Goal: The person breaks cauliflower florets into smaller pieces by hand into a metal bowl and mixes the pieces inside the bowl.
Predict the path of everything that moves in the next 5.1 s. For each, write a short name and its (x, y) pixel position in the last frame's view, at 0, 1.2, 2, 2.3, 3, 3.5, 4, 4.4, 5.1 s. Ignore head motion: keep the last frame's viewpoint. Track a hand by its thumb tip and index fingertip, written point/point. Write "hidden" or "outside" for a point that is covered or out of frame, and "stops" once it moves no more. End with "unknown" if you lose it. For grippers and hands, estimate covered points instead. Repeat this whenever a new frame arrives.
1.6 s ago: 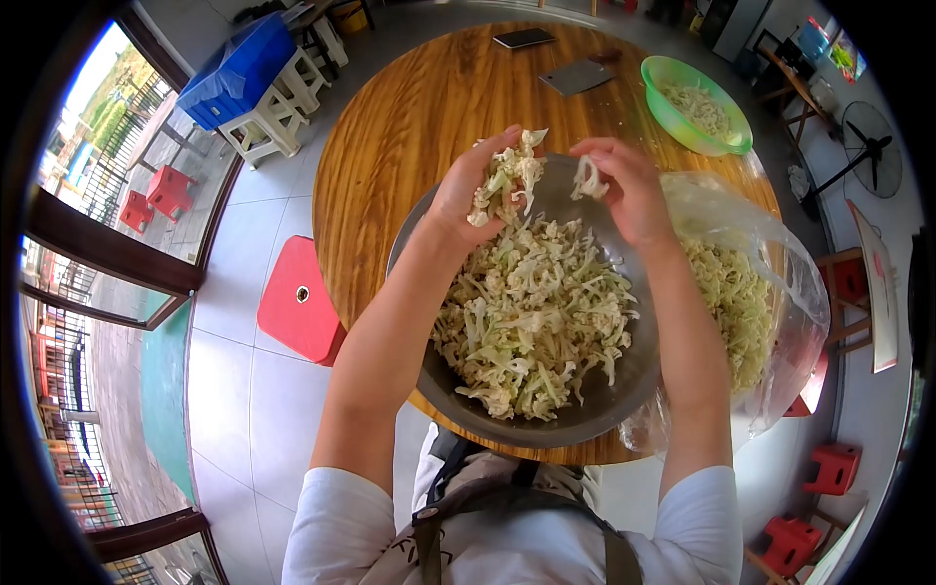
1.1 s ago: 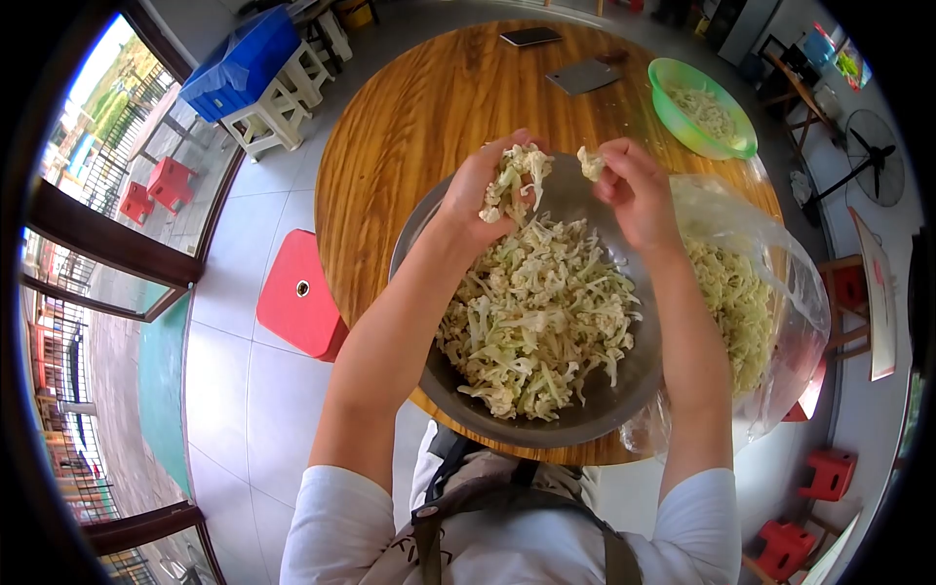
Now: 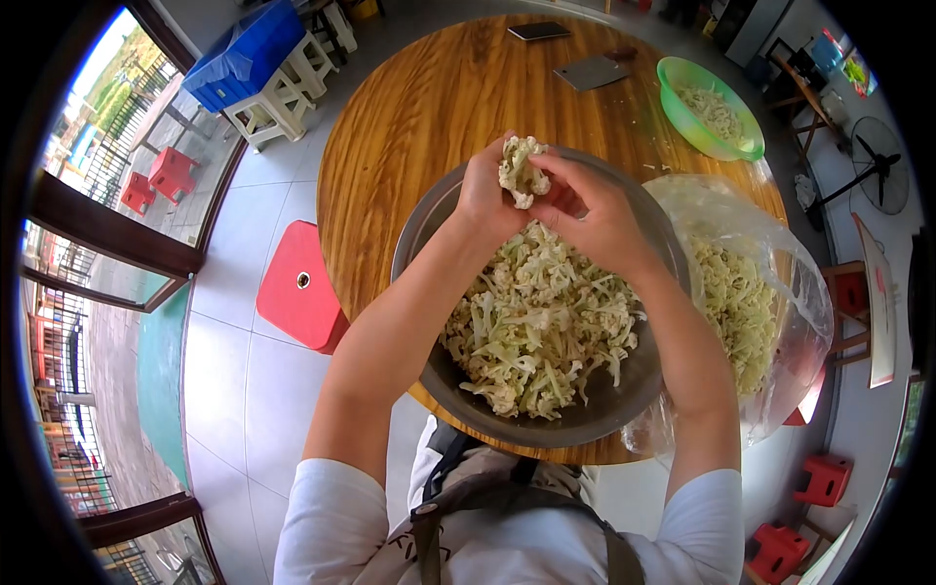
handful of cauliflower florets: (522, 170) (532, 181) (551, 185) (561, 175) (543, 175) (504, 151) (508, 152) (498, 147) (509, 152)
left hand: (512, 135)/(538, 141) (540, 138)/(549, 154) (549, 124)/(580, 161) (555, 132)/(581, 154) (545, 142)/(556, 158) (497, 118)/(512, 132) (500, 118)/(508, 137) (488, 119)/(496, 130) (499, 122)/(505, 140)
right hand: (537, 206)/(535, 164) (542, 205)/(541, 179) (603, 154)/(582, 153) (628, 141)/(607, 136) (660, 134)/(645, 137) (599, 147)/(592, 159) (562, 221)/(555, 208) (566, 195)/(572, 174) unknown

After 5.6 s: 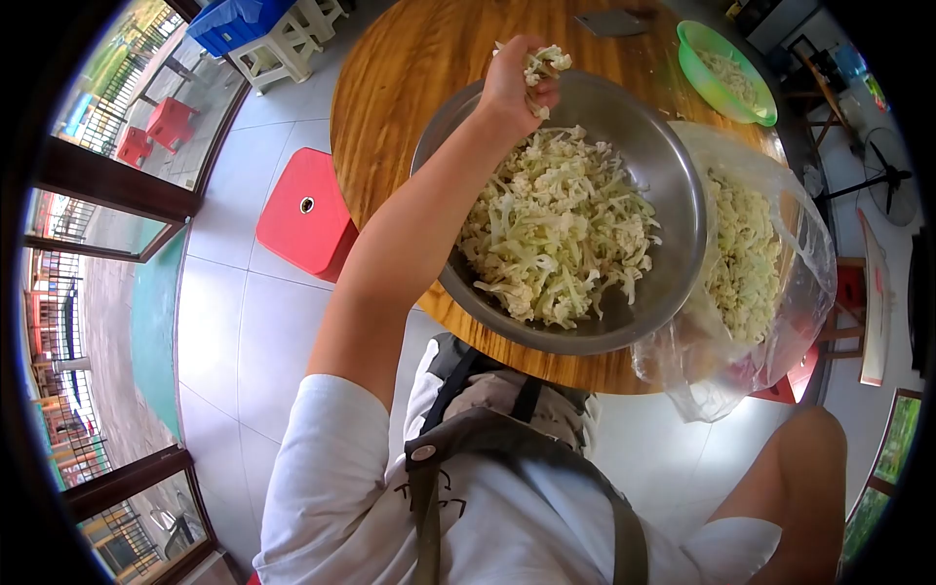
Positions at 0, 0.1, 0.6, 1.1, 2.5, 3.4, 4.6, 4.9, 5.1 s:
handful of cauliflower florets: (544, 66) (544, 68) (549, 69) (544, 68) (556, 67) (563, 68) (573, 78) (574, 95) (576, 87)
left hand: (538, 44)/(540, 56) (538, 43)/(539, 58) (545, 44)/(543, 60) (537, 41)/(537, 59) (549, 32)/(564, 53) (558, 35)/(571, 57) (543, 20)/(600, 78) (579, 46)/(598, 84) (572, 49)/(591, 78)

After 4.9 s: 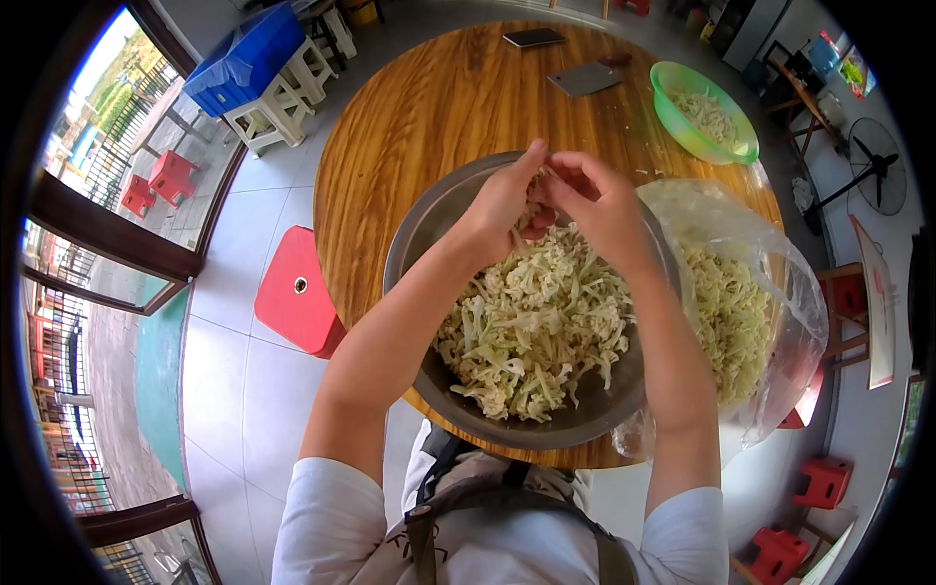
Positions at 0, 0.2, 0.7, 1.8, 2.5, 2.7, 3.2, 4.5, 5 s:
handful of cauliflower florets: (532, 197) (534, 188) (526, 201) (520, 189) (492, 184) (495, 187) (504, 170) hidden hidden
left hand: (535, 140)/(557, 181) (529, 143)/(550, 174) (533, 136)/(553, 172) (505, 141)/(548, 153) (477, 136)/(501, 140) (472, 136)/(494, 141) (490, 145)/(504, 144) (547, 188)/(534, 190) (536, 176)/(528, 174)
right hand: (546, 182)/(546, 167) (562, 165)/(557, 164) (549, 172)/(547, 156) (552, 179)/(555, 168) (552, 180)/(559, 174) (522, 211)/(532, 184) (560, 172)/(563, 166) (602, 173)/(608, 185) (603, 171)/(607, 183)

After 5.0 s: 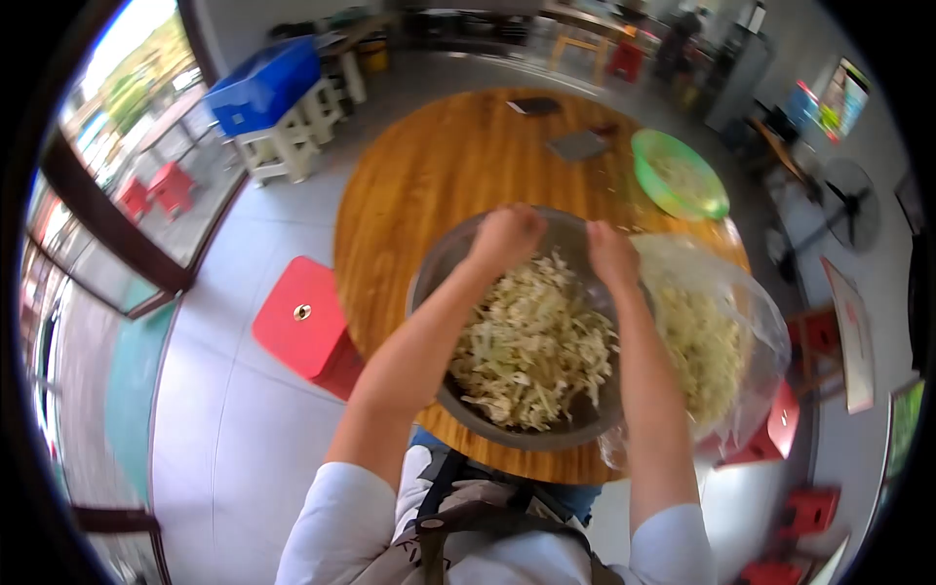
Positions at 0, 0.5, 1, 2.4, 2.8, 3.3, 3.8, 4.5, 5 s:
handful of cauliflower pieces: hidden hidden hidden (543, 384) (585, 350) (575, 303) (535, 299) (536, 263) (536, 271)
left hand: (542, 224)/(535, 223) (532, 221)/(528, 216) (550, 226)/(546, 217) (565, 222)/(566, 218) (588, 247)/(591, 261) (587, 280)/(587, 285) (541, 268)/(554, 267) (534, 230)/(543, 241) (537, 236)/(540, 242)
right hand: (593, 223)/(595, 234) (588, 228)/(593, 225) (585, 223)/(591, 212) (551, 407)/(529, 380) (583, 367)/(583, 329) (562, 337)/(589, 285) (600, 331)/(592, 318) (593, 307)/(606, 282) (583, 352)/(584, 339)

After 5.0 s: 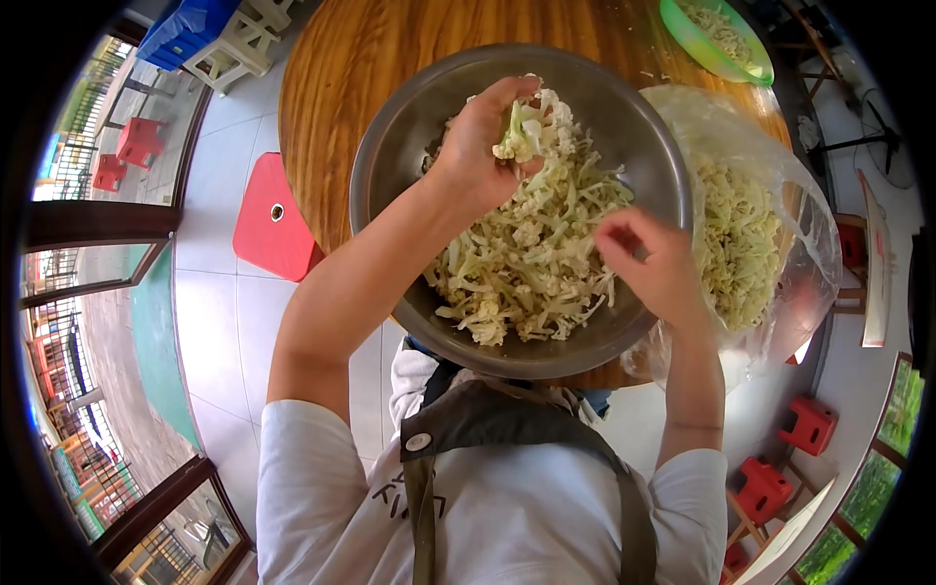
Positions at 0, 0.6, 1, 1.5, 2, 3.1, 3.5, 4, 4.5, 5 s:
handful of cauliflower pieces: (525, 130) (534, 138) (545, 169) (544, 159) (554, 167) (555, 141) (545, 141) (538, 141) (549, 150) (544, 148)
left hand: (522, 81)/(530, 89) (544, 90)/(560, 107) (592, 92)/(601, 140) (555, 65)/(593, 154) (585, 104)/(607, 147) (575, 113)/(579, 107) (558, 100)/(564, 103) (550, 94)/(561, 109) (566, 97)/(579, 122) (548, 74)/(563, 114)
right hand: (599, 248)/(600, 228) (595, 110)/(593, 92) (602, 128)/(593, 101) (620, 117)/(616, 101) (608, 130)/(601, 119) (645, 115)/(617, 109) (639, 109)/(639, 91) (653, 121)/(648, 111) (601, 138)/(594, 128) (638, 110)/(638, 99)

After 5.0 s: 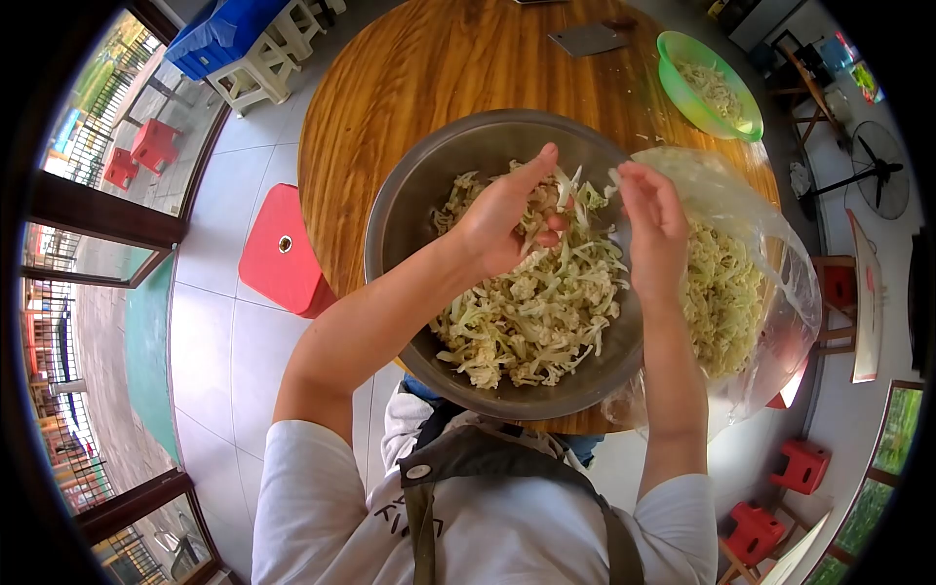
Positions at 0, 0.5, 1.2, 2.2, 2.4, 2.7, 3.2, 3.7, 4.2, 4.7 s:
handful of cauliflower pieces: (544, 214) (546, 222) (544, 201) (547, 196) (544, 194) (542, 203) (543, 207) (539, 209) (533, 202) (543, 217)
left hand: (552, 147)/(562, 183) (552, 154)/(575, 206) (538, 158)/(575, 174) (573, 194)/(566, 181) (562, 180)/(566, 177) (545, 158)/(575, 183) (544, 167)/(576, 178) (544, 172)/(576, 177) (537, 154)/(576, 162) (530, 135)/(587, 184)
right hand: (627, 181)/(628, 170) (623, 192)/(627, 180) (571, 222)/(573, 197) (622, 187)/(633, 160) (594, 203)/(595, 181) (601, 198)/(610, 172) (592, 207)/(604, 183) (566, 224)/(574, 197) (614, 198)/(624, 184) (577, 217)/(579, 189)

